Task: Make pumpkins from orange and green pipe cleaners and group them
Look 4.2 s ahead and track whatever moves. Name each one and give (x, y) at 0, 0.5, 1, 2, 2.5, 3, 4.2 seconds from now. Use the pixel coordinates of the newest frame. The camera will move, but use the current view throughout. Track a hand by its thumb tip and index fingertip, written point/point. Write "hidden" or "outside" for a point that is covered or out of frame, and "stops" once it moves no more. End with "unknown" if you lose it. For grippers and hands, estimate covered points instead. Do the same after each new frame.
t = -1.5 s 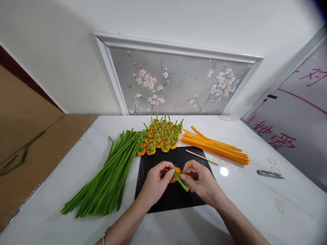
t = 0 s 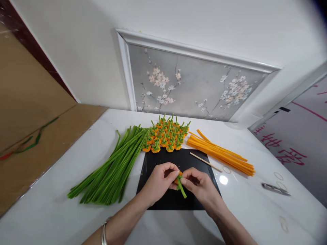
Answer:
right hand: (180, 178)/(182, 182) (184, 180)/(180, 181) (184, 178)/(177, 179) (185, 180)/(178, 185) (183, 174)/(184, 185) (183, 181)/(181, 186) (190, 177)/(186, 181)

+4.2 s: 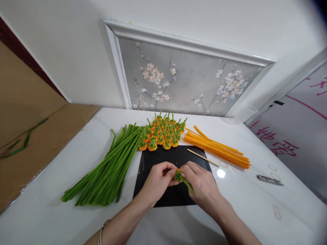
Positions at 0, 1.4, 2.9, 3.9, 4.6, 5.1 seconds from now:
orange pipe cleaner pumpkin with green stem: (178, 175) (179, 172) (179, 166) (178, 166) (179, 167) (180, 168)
left hand: (182, 169)/(179, 173) (179, 170)/(178, 171) (176, 167)/(177, 169) (176, 170)/(176, 167) (178, 169)/(177, 170) (180, 170)/(178, 171)
right hand: (187, 174)/(183, 178) (186, 171)/(182, 173) (187, 169)/(183, 165) (183, 169)/(181, 172) (183, 168)/(183, 173) (184, 166)/(185, 171)

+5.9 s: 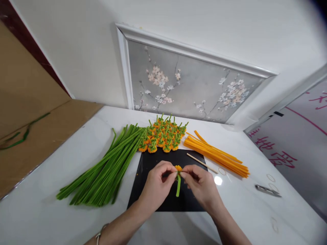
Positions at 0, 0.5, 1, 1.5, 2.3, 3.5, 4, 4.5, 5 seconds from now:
orange pipe cleaner pumpkin with green stem: (178, 171) (178, 179) (178, 171) (178, 177) (181, 172) (181, 181) (181, 174) (179, 174) (181, 171)
left hand: (175, 172)/(177, 175) (181, 176)/(177, 177) (173, 172)/(180, 176) (180, 173)/(179, 177) (178, 166)/(180, 172) (179, 174)/(179, 182) (180, 170)/(179, 175) (178, 168)/(177, 170) (178, 170)/(184, 169)
right hand: (183, 172)/(183, 175) (185, 176)/(180, 181) (181, 173)/(180, 182) (187, 176)/(178, 182) (191, 172)/(185, 174) (190, 179)/(185, 187) (187, 175)/(180, 177) (189, 174)/(183, 175) (187, 172)/(183, 175)

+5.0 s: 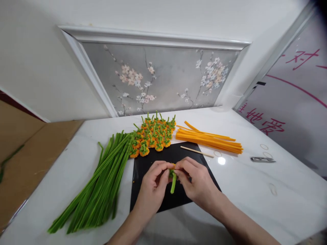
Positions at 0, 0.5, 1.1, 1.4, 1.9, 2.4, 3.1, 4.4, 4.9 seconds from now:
orange pipe cleaner pumpkin with green stem: (173, 171) (174, 171) (172, 172) (172, 173) (167, 167) (168, 165) (171, 170) stops
left hand: (170, 171)/(176, 168) (168, 166)/(174, 164) (173, 175)/(176, 168) (173, 174)/(174, 165) (163, 173)/(166, 158) (169, 170)/(168, 157) (170, 172)/(177, 165) (170, 173)/(177, 163) (168, 170)/(174, 162)
right hand: (179, 170)/(175, 174) (181, 166)/(178, 165) (175, 175)/(179, 176) (173, 176)/(178, 171) (172, 178)/(172, 180) (169, 178)/(171, 182) (180, 172)/(171, 174) (180, 173)/(175, 178) (180, 169)/(179, 171)

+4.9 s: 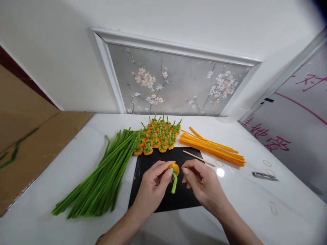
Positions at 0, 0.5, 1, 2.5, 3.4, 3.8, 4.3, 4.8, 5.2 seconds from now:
orange pipe cleaner pumpkin with green stem: (174, 170) (173, 173) (173, 165) (175, 176) (172, 168) (172, 169) (170, 168) (172, 157) (176, 158)
left hand: (172, 170)/(178, 163) (173, 168)/(177, 165) (173, 170)/(171, 156) (175, 174)/(180, 174) (173, 175)/(172, 158) (174, 175)/(175, 164) (174, 174)/(175, 159) (170, 160)/(166, 156) (171, 161)/(173, 159)
right hand: (184, 170)/(182, 172) (180, 180)/(175, 175) (182, 167)/(181, 169) (185, 176)/(174, 173) (181, 173)/(176, 166) (181, 169)/(175, 172) (177, 166)/(174, 165) (177, 159)/(175, 159) (180, 160)/(177, 162)

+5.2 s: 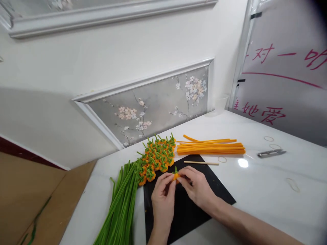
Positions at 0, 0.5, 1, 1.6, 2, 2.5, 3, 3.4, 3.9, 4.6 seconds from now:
orange pipe cleaner pumpkin with green stem: (176, 176) (177, 180) (180, 181) (181, 181) (179, 178) (178, 178) (176, 179) (178, 183) (179, 189) (178, 189)
left hand: (174, 181)/(175, 178) (175, 184)/(178, 178) (175, 186)/(181, 180) (179, 184)/(182, 182) (178, 183)/(176, 176) (181, 185)/(176, 172) (179, 184)/(175, 174) (182, 187)/(179, 173) (186, 193)/(184, 182) (186, 192)/(183, 182)
right hand: (179, 177)/(177, 179) (182, 180)/(177, 178) (184, 179)/(179, 181) (184, 178)/(180, 181) (183, 177)/(177, 176) (183, 179)/(177, 178) (185, 177)/(180, 179) (185, 182)/(178, 181) (186, 182)/(180, 188) (186, 184)/(179, 185)

